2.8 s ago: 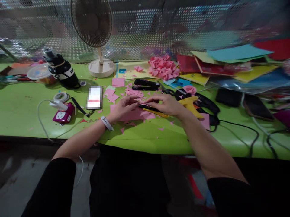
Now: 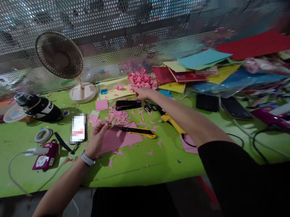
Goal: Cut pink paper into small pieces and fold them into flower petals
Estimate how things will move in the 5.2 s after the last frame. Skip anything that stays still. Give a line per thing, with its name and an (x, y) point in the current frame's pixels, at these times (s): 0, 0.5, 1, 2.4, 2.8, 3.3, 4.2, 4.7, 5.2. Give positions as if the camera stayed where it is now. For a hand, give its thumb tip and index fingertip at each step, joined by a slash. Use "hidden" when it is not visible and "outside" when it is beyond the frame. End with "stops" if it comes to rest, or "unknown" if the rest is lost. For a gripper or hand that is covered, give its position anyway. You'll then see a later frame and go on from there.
yellow and black utility knife: (137, 131) (137, 133) (144, 130) (125, 157) stops
black stapler: (128, 105) (128, 105) (128, 105) (128, 105) (128, 105) (128, 105) (128, 105) (128, 91) (128, 96)
small folded pink paper piece: (109, 122) (97, 115) (74, 106) (109, 125) (110, 124) (104, 118) (77, 109) (80, 108) (79, 107)
left hand: (108, 124)/(109, 124) (96, 117)/(97, 118) (72, 110)/(75, 112) (112, 126)/(113, 127) (111, 125)/(111, 125) (102, 119)/(103, 121) (75, 113)/(79, 115) stops
right hand: (133, 101)/(134, 98) (137, 130)/(135, 125) (145, 133)/(143, 125) (133, 136)/(130, 131) (165, 111)/(163, 109) (156, 114)/(154, 112) (134, 108)/(131, 101) (132, 95)/(132, 88) (129, 100)/(131, 96)

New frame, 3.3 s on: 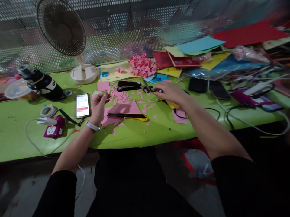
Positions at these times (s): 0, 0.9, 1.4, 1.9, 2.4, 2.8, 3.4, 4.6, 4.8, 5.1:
black stapler: (129, 86) (128, 87) (129, 71) (129, 76) (126, 86) stops
small folded pink paper piece: (108, 92) (83, 82) (87, 81) (85, 81) (86, 81) (90, 83) (93, 83) (119, 105) stops
left hand: (106, 93)/(107, 96) (82, 85)/(85, 89) (84, 86)/(85, 89) (82, 85)/(84, 89) (82, 84)/(86, 88) (88, 86)/(89, 89) (91, 86)/(91, 90) (121, 105)/(119, 108) stops
right hand: (154, 92)/(152, 92) (133, 89)/(131, 83) (133, 75)/(133, 69) (130, 80)/(131, 76) (123, 102)/(123, 93) (122, 127)/(119, 112) (127, 125)/(123, 109) (138, 110)/(134, 104) (141, 106)/(139, 103) (139, 109)/(135, 104)

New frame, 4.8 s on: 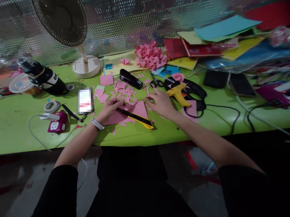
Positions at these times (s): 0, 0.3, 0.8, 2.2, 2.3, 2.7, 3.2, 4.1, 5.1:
thin wooden toothpick: hidden hidden hidden hidden hidden (141, 91) (125, 98) (126, 99) hidden
right hand: (146, 101)/(144, 99) (143, 105)/(140, 99) (142, 115)/(135, 112) (157, 104)/(157, 107) (157, 104)/(155, 105) (142, 94)/(141, 94) (123, 100)/(125, 99) (126, 100)/(125, 101) (124, 102)/(126, 104)

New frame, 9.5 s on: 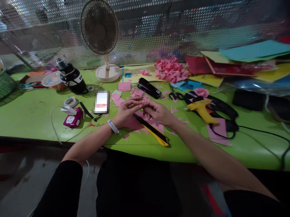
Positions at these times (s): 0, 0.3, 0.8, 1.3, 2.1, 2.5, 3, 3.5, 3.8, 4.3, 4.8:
small folded pink paper piece: (144, 104) (145, 105) (145, 105) (144, 104) (139, 98) (142, 103) (146, 103) (146, 101) (142, 101) (144, 101) (145, 103)
thin wooden toothpick: hidden hidden hidden hidden (150, 92) (144, 102) (150, 91) (149, 93) (149, 94) (145, 102) hidden
left hand: (143, 106)/(142, 106) (143, 106)/(141, 106) (144, 107)/(142, 106) (144, 106)/(141, 106) (138, 98)/(138, 100) (141, 102)/(142, 102) (147, 106)/(147, 104) (147, 105)/(146, 104) (142, 101)/(142, 101) (143, 104)/(144, 102) (144, 105)/(144, 102)
right hand: (141, 108)/(141, 109) (142, 109)/(140, 109) (141, 109)/(141, 108) (142, 109)/(141, 109) (149, 101)/(149, 103) (144, 110)/(142, 110) (148, 99)/(148, 100) (147, 100)/(146, 100) (149, 100)/(147, 100) (146, 105)/(142, 105) (145, 105)/(142, 106)

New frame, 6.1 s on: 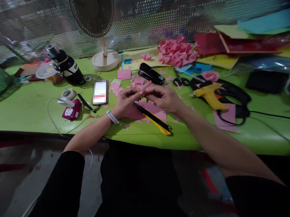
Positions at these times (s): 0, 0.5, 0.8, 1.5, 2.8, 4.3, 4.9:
small folded pink paper piece: (145, 90) (145, 91) (146, 90) (146, 91) (146, 91) (146, 94) (154, 83)
right hand: (143, 98)/(142, 97) (142, 99)/(142, 98) (144, 95)/(144, 97) (143, 96)/(143, 98) (144, 95)/(143, 96) (148, 95)/(144, 95) (156, 86)/(151, 87)

